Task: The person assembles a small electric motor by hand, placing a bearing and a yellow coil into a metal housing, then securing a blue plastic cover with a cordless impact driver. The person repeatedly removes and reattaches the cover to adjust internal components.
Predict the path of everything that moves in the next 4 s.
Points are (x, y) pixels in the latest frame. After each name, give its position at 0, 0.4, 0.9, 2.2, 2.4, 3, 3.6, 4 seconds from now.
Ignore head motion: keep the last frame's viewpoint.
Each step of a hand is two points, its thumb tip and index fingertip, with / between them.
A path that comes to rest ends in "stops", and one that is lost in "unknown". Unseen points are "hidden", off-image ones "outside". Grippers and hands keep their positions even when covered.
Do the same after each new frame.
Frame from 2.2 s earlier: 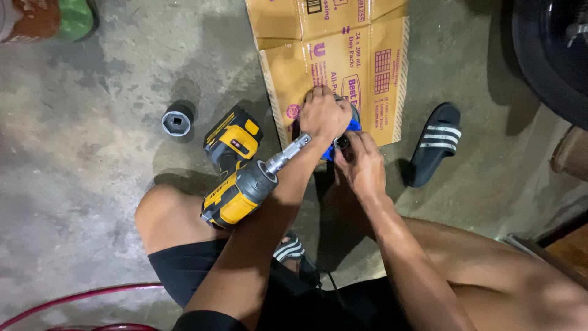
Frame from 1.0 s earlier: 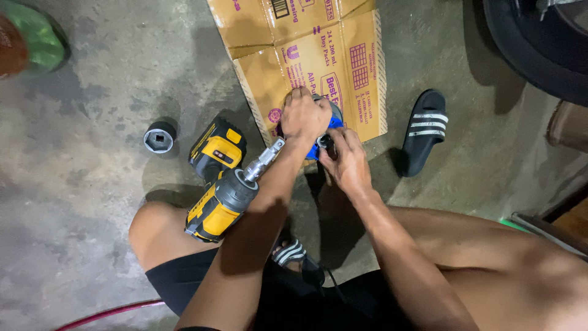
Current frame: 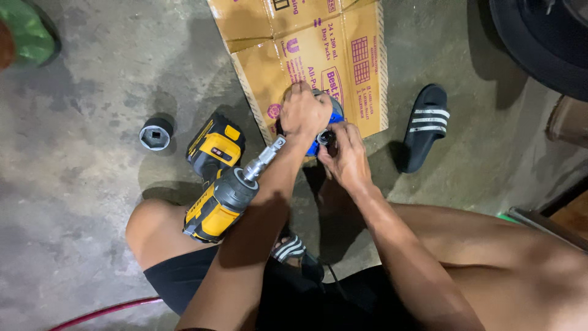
right hand: (322, 148)/(330, 126) (322, 149)/(329, 126) (321, 145)/(342, 140) (332, 131)/(337, 132) (326, 137)/(337, 134) (323, 139)/(336, 126) (317, 144)/(332, 127) (318, 145)/(333, 131)

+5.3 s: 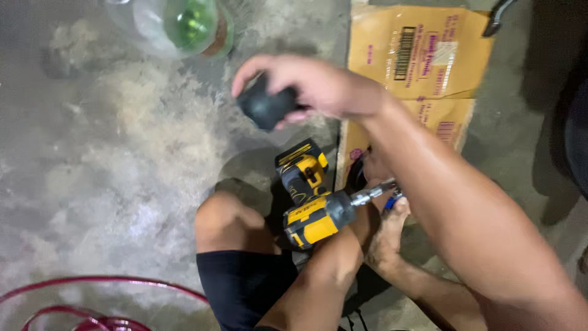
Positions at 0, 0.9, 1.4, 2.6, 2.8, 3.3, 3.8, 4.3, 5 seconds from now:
large black hex socket: (266, 103) (407, 198) (391, 201) (383, 197) (378, 197) (381, 196) (384, 194) (383, 195) (381, 198)
left hand: (387, 155)/(375, 145) (383, 157)/(373, 150) (384, 156)/(374, 150) (380, 157)/(370, 151) (379, 157)/(370, 151) (379, 158)/(369, 152) (378, 154)/(367, 151) stops
right hand: (271, 95)/(248, 102) (398, 206)/(419, 191) (383, 211)/(396, 189) (380, 207)/(392, 191) (377, 196)/(392, 193) (375, 203)/(382, 193) (380, 200)/(398, 187) (381, 187)/(397, 194) (371, 196)/(382, 191)

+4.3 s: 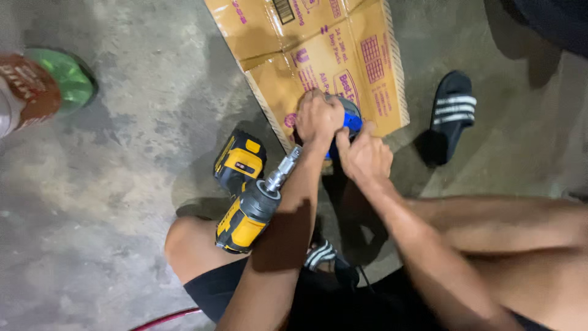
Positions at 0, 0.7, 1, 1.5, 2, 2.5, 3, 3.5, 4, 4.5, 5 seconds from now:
metal pulley assembly with blue cover: (330, 127) (327, 124) (325, 121) (325, 123) (335, 118) (347, 124) (325, 105) (329, 113) stops
large black hex socket: (342, 139) (342, 142) (340, 139) (342, 141) (346, 139) (343, 132) (340, 125) (345, 136) (384, 77) (365, 86) (365, 86)
left hand: (328, 95)/(318, 96) (324, 96)/(316, 95) (324, 94)/(315, 95) (325, 93)/(316, 93) (332, 90)/(322, 89) (344, 93)/(332, 86) (308, 82)/(302, 75) (313, 110)/(295, 96) (332, 123)/(292, 104) stops
right hand: (340, 130)/(363, 129) (332, 144)/(340, 134) (331, 137)/(345, 131) (331, 143)/(349, 129) (337, 138)/(352, 128) (349, 147)/(361, 133) (332, 122)/(348, 103) (337, 135)/(339, 116) (382, 83)/(383, 56) (348, 107)/(346, 83) (341, 114)/(340, 87)

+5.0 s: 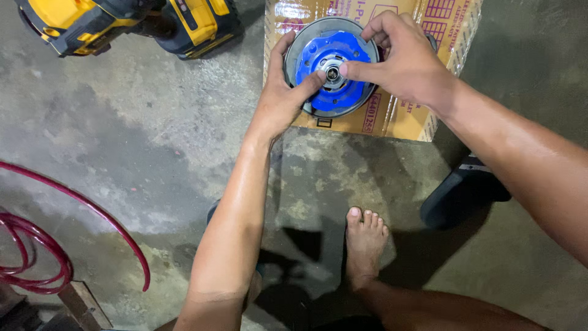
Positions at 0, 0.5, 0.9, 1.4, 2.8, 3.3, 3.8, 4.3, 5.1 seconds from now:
metal pulley assembly with blue cover: (332, 68) (329, 75) (324, 103) (325, 113) (322, 112) (314, 77) (306, 58) (278, 46) (274, 44)
large black hex socket: (429, 44) hidden hidden hidden hidden hidden (399, 38) (327, 51) (316, 55)
silver hex nut: (333, 74) (330, 63) (316, 35) (327, 42) (325, 39) (323, 39) (317, 55) stops
left hand: (323, 77)/(291, 34) (314, 54)/(291, 45) (286, 28)/(304, 85) (288, 40)/(299, 103) (283, 41)/(295, 97) (285, 46)/(278, 42) (291, 55)/(283, 49) (286, 34)/(284, 37) (293, 32)/(289, 43)
right hand: (343, 73)/(363, 41) (350, 22)/(361, 8) (368, 13)/(370, 60) (381, 26)/(376, 63) (377, 25)/(374, 60) (360, 32)/(361, 21) (378, 48)/(376, 5) (327, 80)/(332, 25) (322, 80)/(306, 45)

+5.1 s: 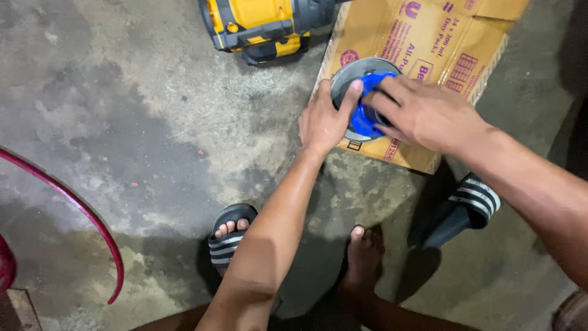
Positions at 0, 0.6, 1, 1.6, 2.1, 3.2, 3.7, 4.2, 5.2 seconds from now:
metal pulley assembly with blue cover: (366, 99) (369, 102) (377, 103) (370, 102) (370, 105) (482, 173) (482, 173) (381, 110) (391, 103)
large black hex socket: (376, 109) (377, 109) (430, 76) (378, 106) (376, 110) (398, 106) stops
yellow and black cordless impact driver: (266, 23) (266, 23) (266, 23) (266, 23) (266, 23) (382, 206) (436, 214) (477, 203) (502, 187)
left hand: (358, 85)/(335, 87) (355, 83)/(332, 83) (355, 84)/(335, 80) (353, 82)/(333, 82) (354, 86)/(333, 83) (313, 69)/(372, 70) (405, 109)/(435, 98) (359, 76)/(355, 74) (353, 89)/(346, 89)
right hand: (377, 129)/(372, 100) (373, 125)/(383, 98) (440, 73)/(442, 49) (385, 130)/(375, 90) (381, 135)/(385, 96) (334, 200)/(335, 186) (393, 214)/(396, 191) (452, 214)/(447, 185) (476, 203)/(471, 182)

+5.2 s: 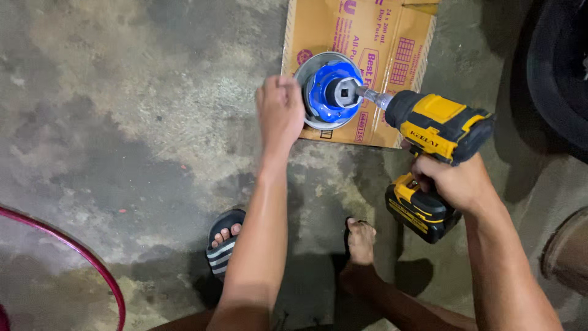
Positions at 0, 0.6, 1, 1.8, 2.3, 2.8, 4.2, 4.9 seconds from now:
metal pulley assembly with blue cover: (329, 90) (329, 85) (336, 80) (334, 82) (335, 85) (332, 82) (337, 89) (336, 83)
yellow and black cordless impact driver: (434, 149) (424, 140) (408, 130) (405, 136) (406, 139) (410, 128) (402, 121) (403, 127)
left hand: (296, 84)/(290, 85) (320, 60)/(301, 73) (324, 61)/(304, 76) (317, 66)/(303, 74) (314, 68)/(302, 75) (316, 91)/(300, 93) (313, 67)/(307, 67) (347, 109)/(352, 71)
right hand: (418, 167)/(411, 150) (403, 155)/(394, 142) (386, 147)/(380, 139) (384, 149)/(379, 142) (386, 150)/(389, 153) (386, 141)/(382, 136) (384, 137)/(386, 135) (387, 139)/(384, 117)

